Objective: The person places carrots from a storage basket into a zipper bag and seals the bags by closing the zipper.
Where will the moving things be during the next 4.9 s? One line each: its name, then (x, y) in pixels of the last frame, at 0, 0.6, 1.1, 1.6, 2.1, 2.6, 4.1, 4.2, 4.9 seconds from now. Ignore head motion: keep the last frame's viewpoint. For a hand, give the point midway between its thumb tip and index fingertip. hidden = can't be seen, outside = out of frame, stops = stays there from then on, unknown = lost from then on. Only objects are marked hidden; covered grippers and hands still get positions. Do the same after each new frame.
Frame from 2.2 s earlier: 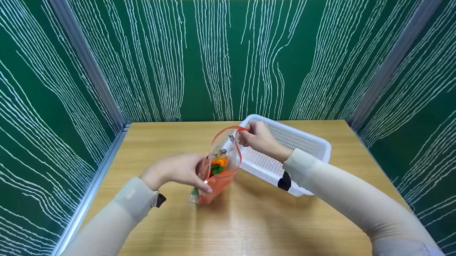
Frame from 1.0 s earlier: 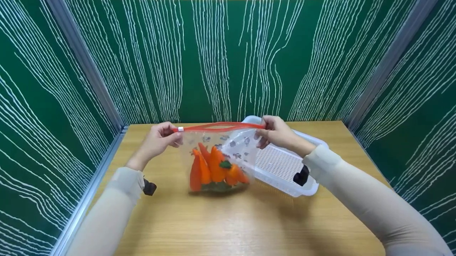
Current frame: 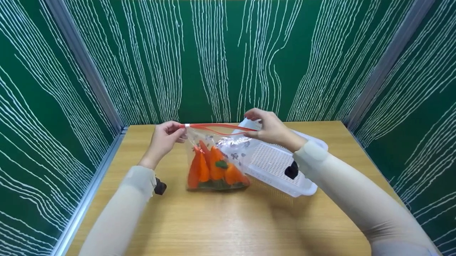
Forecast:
right hand: (253, 124) (228, 123) (212, 125) (200, 126) (197, 128) (197, 128) (207, 127) stops

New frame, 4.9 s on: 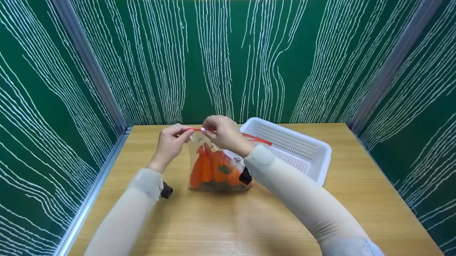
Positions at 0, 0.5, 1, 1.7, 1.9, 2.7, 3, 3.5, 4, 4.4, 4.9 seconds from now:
clear zipper bag of carrots with red seal: (221, 159) (220, 159) (218, 158) (218, 159) (217, 158) (217, 159) (218, 159) (218, 159) (217, 160) (215, 160) (208, 164)
left hand: (203, 129) (198, 129) (196, 129) (193, 129) (193, 128) (191, 129) (192, 129) (191, 130) (195, 136) (204, 154) (199, 156)
right hand: (211, 129) (217, 129) (228, 129) (241, 128) (244, 128) (257, 129) (262, 129) (264, 129) (258, 139) (246, 146) (234, 160)

